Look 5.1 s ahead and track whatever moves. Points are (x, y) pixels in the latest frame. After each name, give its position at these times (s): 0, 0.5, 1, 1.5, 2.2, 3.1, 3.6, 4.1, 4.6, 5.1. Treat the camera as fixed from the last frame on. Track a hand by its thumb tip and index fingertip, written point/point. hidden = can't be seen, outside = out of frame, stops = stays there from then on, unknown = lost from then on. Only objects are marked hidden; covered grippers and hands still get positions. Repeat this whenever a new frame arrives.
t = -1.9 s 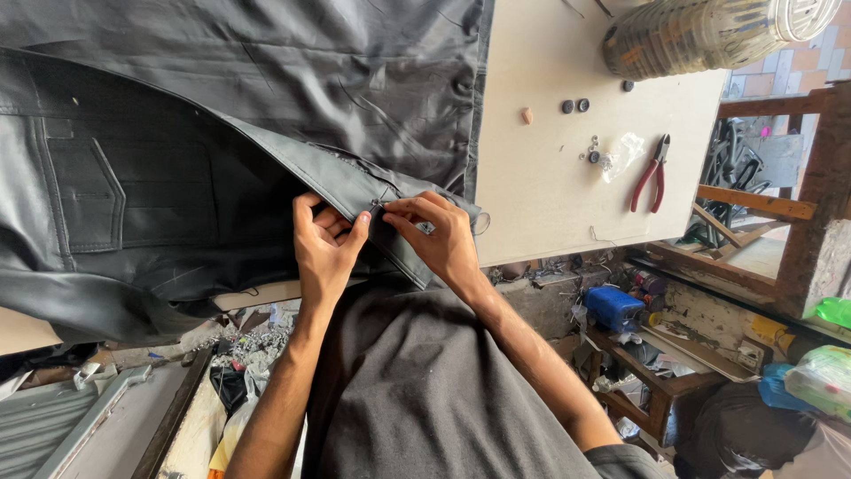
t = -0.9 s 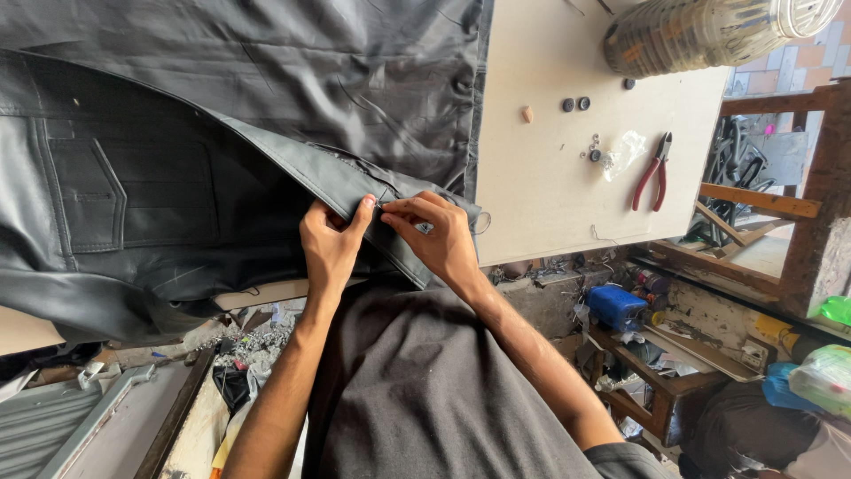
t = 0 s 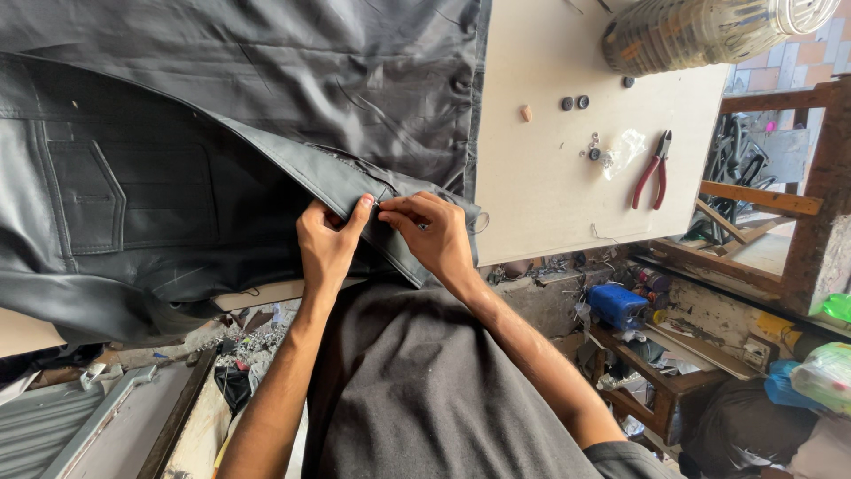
sewing needle with dark thread: (378, 204) (376, 206) (368, 206) (365, 207) (360, 206) (640, 209) (729, 223) (709, 198) (540, 184) (369, 204)
left hand: (368, 199)/(360, 204) (366, 197)/(360, 206) (358, 206)/(304, 184) (359, 209)/(355, 206) (355, 210)/(349, 200) (354, 209)/(350, 204) (356, 210)/(350, 204) (356, 209)/(351, 203) (356, 204)/(350, 191) (344, 217)/(333, 191)
right hand: (385, 217)/(384, 203) (386, 211)/(384, 209) (378, 207)/(374, 210) (376, 207)/(372, 209) (374, 205)/(368, 205) (642, 207)/(641, 213) (746, 236)/(741, 246) (727, 208)/(720, 210) (549, 188)/(540, 171) (386, 207)/(377, 195)

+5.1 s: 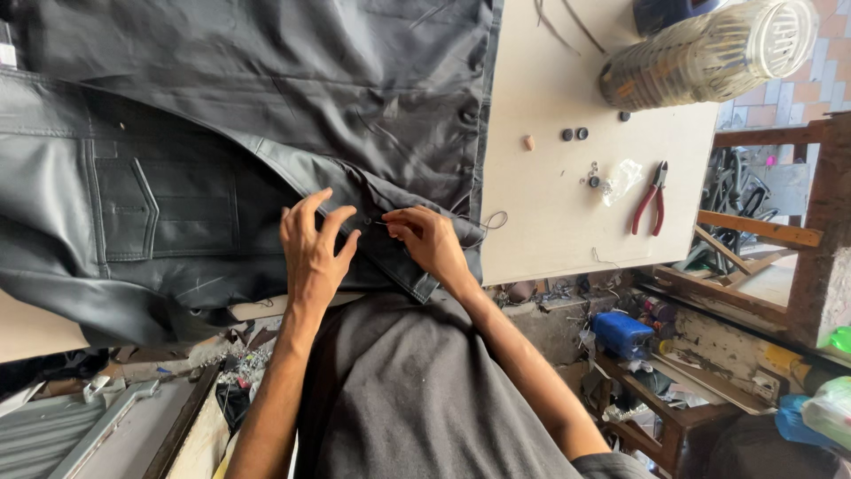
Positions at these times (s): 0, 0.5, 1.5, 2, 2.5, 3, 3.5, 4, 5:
left hand: (356, 234)/(347, 209) (364, 224)/(354, 222) (366, 226)/(356, 218) (367, 228)/(358, 216) (367, 228)/(357, 216) (363, 233)/(354, 226) (388, 220)/(375, 205) (400, 212)/(392, 190) (405, 208)/(400, 189)
right hand: (396, 225)/(387, 214) (397, 223)/(392, 221) (387, 238)/(384, 225) (390, 236)/(387, 224) (387, 238)/(385, 226) (386, 228)/(381, 219) (403, 209)/(396, 210) (404, 203)/(401, 203) (407, 195)/(404, 199)

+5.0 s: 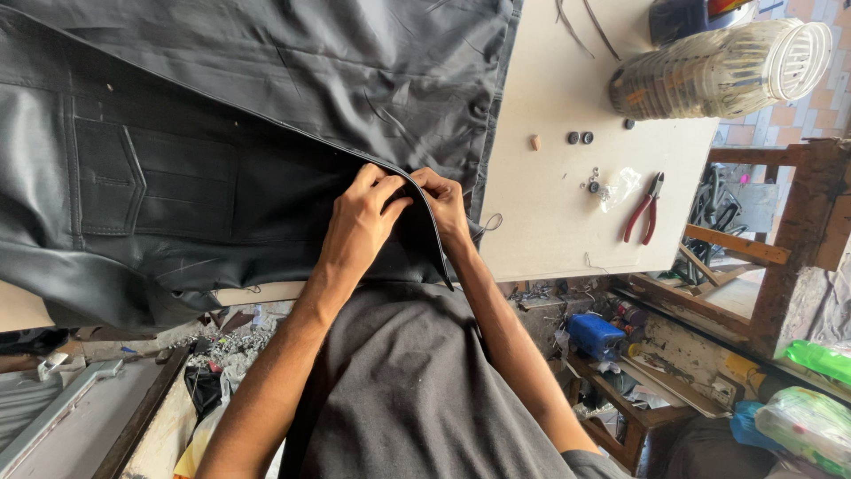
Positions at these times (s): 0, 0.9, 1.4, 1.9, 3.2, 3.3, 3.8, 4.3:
black leather jacket: (261, 162) (264, 161) (264, 160) (266, 148) (267, 139) stops
left hand: (408, 201)/(404, 181) (403, 189)/(406, 171) (403, 182)/(405, 160) (410, 164)/(408, 145) (412, 165)/(407, 141) (411, 164)/(406, 142) (407, 157)/(404, 142) (403, 159)/(402, 147)
right hand: (408, 187)/(404, 191) (411, 181)/(412, 183) (416, 181)/(415, 180) (419, 160)/(421, 143) (429, 163)/(429, 146) (428, 165)/(431, 143) (420, 165)/(423, 141) (414, 167)/(422, 151)

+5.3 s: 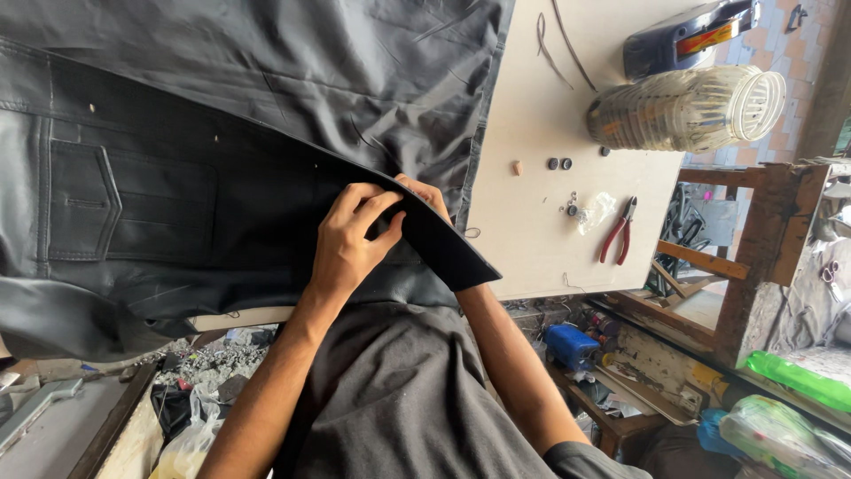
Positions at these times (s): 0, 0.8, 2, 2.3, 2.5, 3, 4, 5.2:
black leather jacket: (245, 178) (243, 176) (242, 175) (240, 173) (242, 173) (241, 174) (255, 174) (314, 106)
left hand: (402, 214)/(398, 191) (400, 203)/(390, 184) (399, 197)/(389, 183) (398, 202)/(387, 187) (396, 204)/(387, 189) (396, 211)/(390, 192) (408, 186)/(396, 173) (383, 177)/(386, 158)
right hand: (397, 206)/(392, 208) (394, 198)/(392, 199) (401, 188)/(406, 185) (402, 190)/(405, 189) (420, 192)/(412, 187) (424, 195)/(410, 187) (413, 186)/(408, 178) (525, 107)/(522, 95)

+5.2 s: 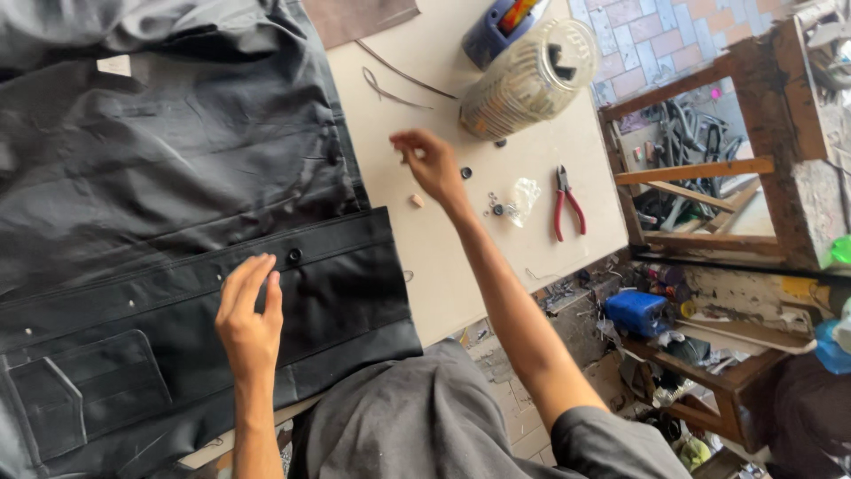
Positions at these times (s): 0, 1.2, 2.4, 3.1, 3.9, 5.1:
black leather jacket: (179, 253) (130, 305) (131, 343) (142, 324) (157, 317) (162, 318)
brown leather scrap: (360, 17) hidden (287, 291) (267, 260) (274, 249) (268, 249)
left hand: (276, 275)/(270, 259) (265, 373)/(270, 358) (275, 345)/(276, 334) (285, 289)/(286, 280) (308, 285)/(293, 273) (306, 283)/(290, 270)
right hand: (401, 145)/(393, 136) (395, 7)/(399, 3) (364, 267)/(336, 277) (327, 259)/(309, 263) (318, 261)/(305, 256) (320, 263)/(307, 260)

